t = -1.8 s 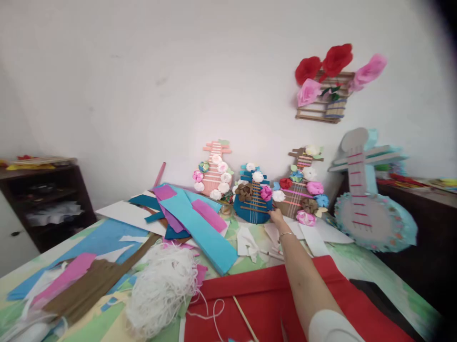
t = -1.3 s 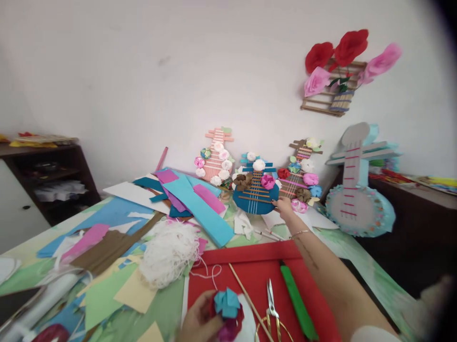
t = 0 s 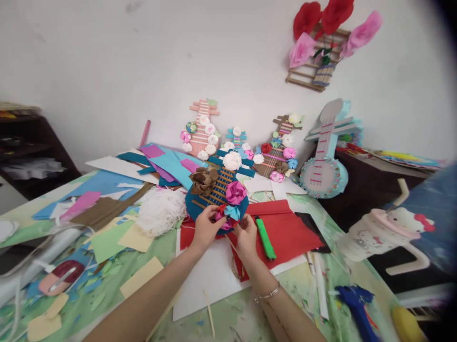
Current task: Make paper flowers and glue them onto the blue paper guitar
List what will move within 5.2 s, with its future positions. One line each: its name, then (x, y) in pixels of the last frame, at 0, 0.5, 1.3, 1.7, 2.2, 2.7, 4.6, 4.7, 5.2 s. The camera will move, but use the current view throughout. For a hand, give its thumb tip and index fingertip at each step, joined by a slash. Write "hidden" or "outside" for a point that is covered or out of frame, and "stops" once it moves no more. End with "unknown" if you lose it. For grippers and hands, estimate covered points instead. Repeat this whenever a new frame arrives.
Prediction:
dark blue paper guitar: (220, 187) (221, 186) (222, 188) (225, 213) (228, 211) (232, 211) (230, 215) stops
blue, red and pink paper flower: (229, 217) (233, 217) (233, 218) (234, 234) (234, 244) (235, 243) (213, 239) (215, 240) (210, 231)
blue hot glue gun: (358, 309) (358, 309) (358, 309) (358, 309) (358, 309) (358, 309) (360, 308) (318, 298) (264, 251)
left hand: (227, 218)/(223, 211) (232, 217)/(227, 212) (233, 218)/(223, 214) (226, 225)/(225, 218) (232, 233)/(232, 240) (229, 237)/(230, 241) (215, 230)/(212, 233) (216, 231)/(213, 234) (213, 232)/(212, 225)
right hand: (232, 221)/(237, 218) (231, 225)/(236, 216) (228, 227)/(234, 217) (222, 244)/(232, 234) (221, 252)/(232, 239) (220, 253)/(231, 242) (332, 311)/(320, 306) (298, 308)/(290, 307) (256, 259)/(260, 266)

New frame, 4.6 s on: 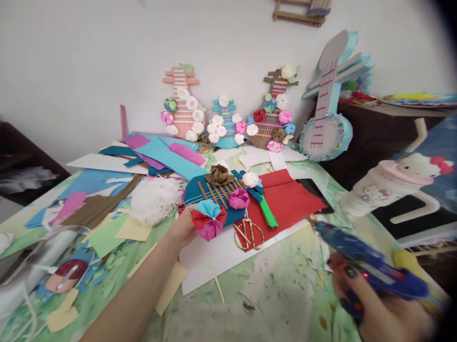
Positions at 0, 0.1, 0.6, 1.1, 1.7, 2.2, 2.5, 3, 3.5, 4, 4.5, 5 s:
blue hot glue gun: (368, 264) (322, 262) (263, 223) (264, 228) (255, 233) (260, 234) (257, 237) (260, 233) (260, 236) (263, 237) (255, 243) (251, 244)
left hand: (208, 210)/(208, 213) (209, 211)/(209, 214) (206, 212)/(207, 205) (211, 213)/(210, 209) (217, 227)/(216, 221) (217, 226)/(217, 221) (217, 228)/(218, 220) (217, 226)/(217, 223) (215, 219)/(215, 219) (210, 213)/(212, 216) (212, 213)/(212, 207) (216, 218)/(217, 214)
right hand: (337, 268)/(325, 264) (301, 272)/(294, 270) (256, 232)/(261, 237) (254, 239)/(250, 239) (246, 244)/(242, 236) (249, 241)/(247, 236) (246, 247)/(243, 240) (248, 242)/(246, 237) (250, 244)/(247, 240) (252, 244)/(249, 240) (246, 250)/(245, 246) (244, 252)/(243, 249)

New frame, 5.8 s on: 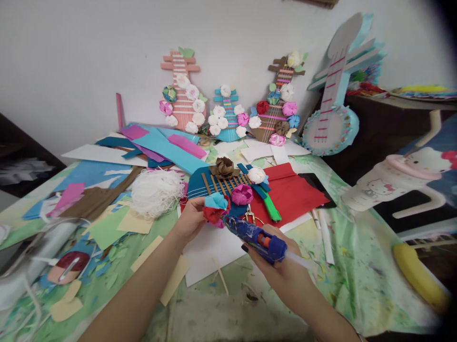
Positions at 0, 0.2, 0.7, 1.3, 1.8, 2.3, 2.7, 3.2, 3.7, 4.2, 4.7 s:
dark blue paper guitar: (227, 185) (227, 185) (227, 185) (227, 185) (227, 185) (227, 185) (227, 185) (227, 185) (226, 184) (225, 178) (230, 172)
blue, red and pink paper flower: (216, 209) (216, 209) (216, 209) (215, 207) (213, 207) (210, 205) (210, 204) (207, 202) (204, 200) (205, 199) (220, 205)
blue hot glue gun: (258, 240) (257, 240) (256, 240) (262, 240) (258, 239) (300, 249) (358, 254) (359, 267) stops
left hand: (220, 211)/(220, 205) (220, 210)/(220, 204) (221, 211)/(220, 203) (218, 207)/(218, 202) (217, 208)/(216, 200) (216, 208)/(213, 197) (214, 206)/(212, 197) (208, 204)/(205, 193) (204, 200)/(203, 193) (209, 204)/(206, 194) (210, 205)/(220, 207)
right hand: (252, 246)/(258, 253) (251, 246)/(257, 252) (249, 246)/(257, 252) (252, 246)/(252, 243) (251, 245)/(254, 247) (288, 254)/(295, 255) (352, 264)/(362, 261) (257, 237)/(253, 232) (237, 220)/(243, 215) (238, 200)/(240, 201) (238, 203)/(241, 206)

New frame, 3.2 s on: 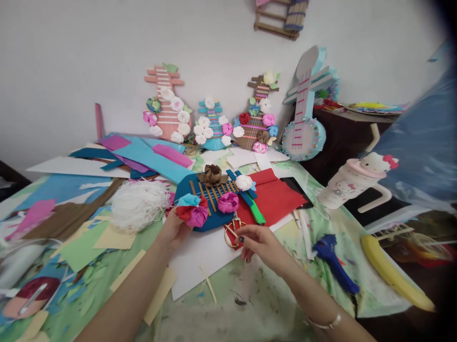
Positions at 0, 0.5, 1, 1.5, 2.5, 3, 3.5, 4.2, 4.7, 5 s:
dark blue paper guitar: (214, 193) (211, 191) (210, 185) (214, 179) (212, 182) (219, 170) (219, 168) (220, 174) (215, 187) (214, 188)
blue, red and pink paper flower: (192, 210) (190, 208) (191, 206) (206, 211) (210, 215) (207, 219) (205, 223) (209, 217) (218, 207) (221, 206)
left hand: (194, 212)/(191, 201) (190, 208)/(189, 201) (195, 211)/(192, 202) (196, 213)/(205, 214) (204, 218)/(211, 219) (201, 215)/(207, 223) (203, 217)/(209, 225) (200, 216)/(209, 218) (196, 210)/(205, 207) (204, 223)/(214, 210)
right hand: (241, 239)/(238, 236) (223, 225)/(228, 220) (223, 206)/(226, 207) (223, 208)/(226, 211) (223, 212)/(223, 213) (225, 219)/(221, 216) (224, 226)/(219, 218) (225, 219)/(226, 220) (233, 207)/(233, 210) (233, 206)/(234, 207)

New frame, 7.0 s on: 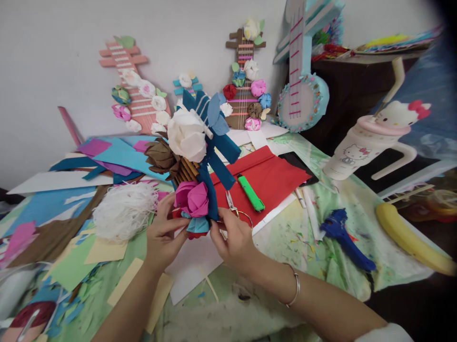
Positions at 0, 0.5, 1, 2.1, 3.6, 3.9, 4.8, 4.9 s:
dark blue paper guitar: (191, 163) (194, 169) (200, 175) (196, 178) (186, 194) stops
blue, red and pink paper flower: (196, 226) (201, 219) (209, 206) (203, 211) stops
left hand: (191, 223)/(194, 223) (191, 220)/(196, 217) (188, 210)/(188, 198) (182, 217)/(192, 207) (190, 222)/(191, 220) (196, 223)/(193, 222) (192, 216)/(191, 214) (192, 217)/(195, 212)
right hand: (214, 225)/(208, 216) (217, 215)/(213, 211) (220, 203)/(223, 201) (216, 208)/(218, 203) stops

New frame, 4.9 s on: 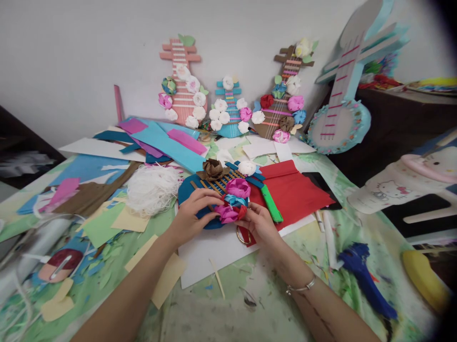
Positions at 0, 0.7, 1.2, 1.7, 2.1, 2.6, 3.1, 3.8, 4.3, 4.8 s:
dark blue paper guitar: (216, 186) (222, 180) (222, 178) (221, 179) (221, 179) (227, 188) (230, 188) (230, 181) stops
blue, red and pink paper flower: (232, 209) (226, 214) (222, 216) (224, 215) (225, 214) (226, 204) (227, 199) (214, 183) stops
left hand: (218, 211)/(222, 207) (218, 215)/(227, 214) (217, 212)/(223, 215) (218, 209)/(224, 213) (219, 209)/(224, 213) (211, 202)/(220, 197) (218, 210)/(229, 191) (216, 192)/(217, 181) (216, 191)/(213, 178) (215, 193)/(211, 181)
right hand: (240, 208)/(242, 206) (237, 210)/(238, 210) (237, 212)/(237, 211) (237, 212)/(236, 211) (236, 213)/(236, 212) (243, 207)/(247, 210) (242, 205)/(246, 210) (302, 241)/(294, 230) (361, 290)/(370, 287) unknown

